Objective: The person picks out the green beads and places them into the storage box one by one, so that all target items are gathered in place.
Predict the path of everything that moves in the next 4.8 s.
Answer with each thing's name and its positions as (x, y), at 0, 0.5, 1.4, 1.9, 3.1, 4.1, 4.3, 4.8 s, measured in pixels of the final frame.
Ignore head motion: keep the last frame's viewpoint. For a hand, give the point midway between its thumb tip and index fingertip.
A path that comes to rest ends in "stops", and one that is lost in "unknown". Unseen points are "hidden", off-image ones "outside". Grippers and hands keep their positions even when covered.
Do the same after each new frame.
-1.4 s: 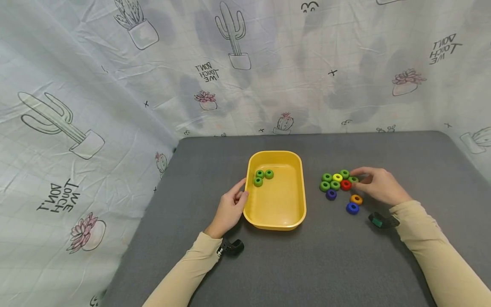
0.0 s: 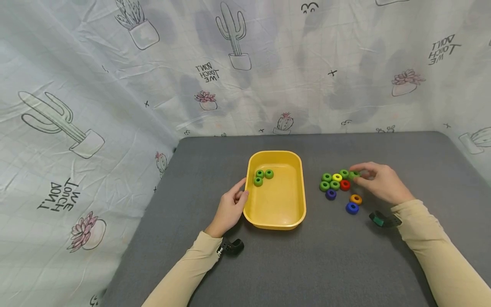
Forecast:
green ring bead: (354, 176) (349, 172) (333, 179) (318, 180) (273, 169) (270, 175) stops
right hand: (350, 175) (348, 173) (330, 179) (314, 181) (269, 172) (263, 179) stops

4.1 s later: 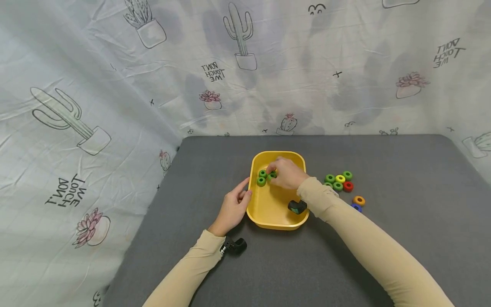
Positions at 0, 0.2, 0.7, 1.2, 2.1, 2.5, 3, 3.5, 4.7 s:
right hand: (266, 179) (266, 181) (266, 182) (266, 181) (270, 175) (278, 171) (295, 172) (316, 171) (348, 167)

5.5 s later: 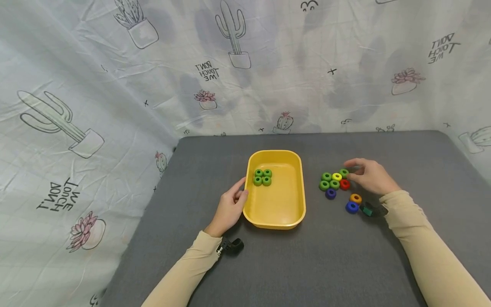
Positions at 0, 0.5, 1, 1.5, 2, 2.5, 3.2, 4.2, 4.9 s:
green ring bead: (344, 173) (344, 173) (344, 173) (345, 173) (346, 171) (345, 169) (331, 169) (301, 175) (273, 173)
right hand: (345, 172) (342, 173) (342, 174) (341, 173) (343, 171) (341, 169) (328, 170) (297, 177) (268, 175)

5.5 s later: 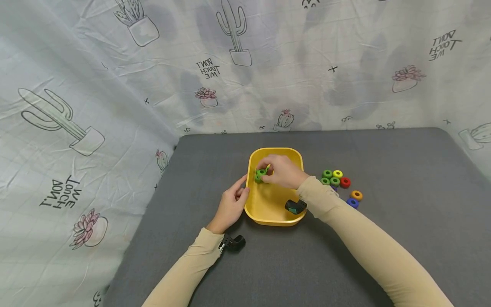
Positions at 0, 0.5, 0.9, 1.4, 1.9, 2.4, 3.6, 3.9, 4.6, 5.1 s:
green ring bead: (261, 173) (259, 178) (258, 182) stops
right hand: (257, 175) (255, 181) (253, 186) (252, 186) (253, 186) (253, 184) (278, 171) (295, 169) (325, 169) (329, 176)

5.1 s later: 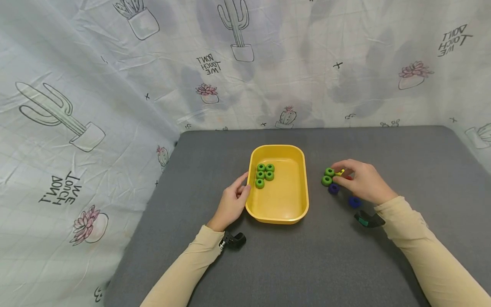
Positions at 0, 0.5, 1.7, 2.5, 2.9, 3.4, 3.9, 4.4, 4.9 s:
green ring bead: (337, 179) (337, 179) (337, 179) (337, 172) (332, 171) (326, 173) (316, 174) (294, 167) (278, 163)
right hand: (332, 175) (334, 176) (334, 179) (334, 173) (329, 173) (322, 175) (313, 176) (290, 170) (275, 165)

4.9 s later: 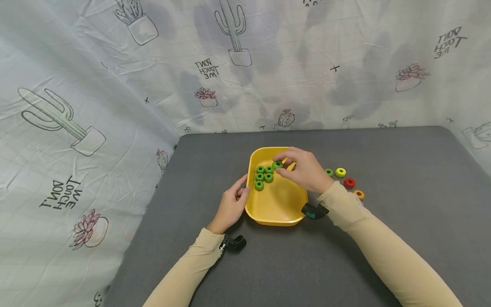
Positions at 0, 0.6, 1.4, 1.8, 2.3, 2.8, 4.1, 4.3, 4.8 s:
green ring bead: (277, 165) (270, 168) (268, 175) (268, 182) stops
right hand: (273, 167) (267, 169) (263, 179) (263, 185) (263, 186) (263, 183) (296, 164) (302, 163) (316, 166)

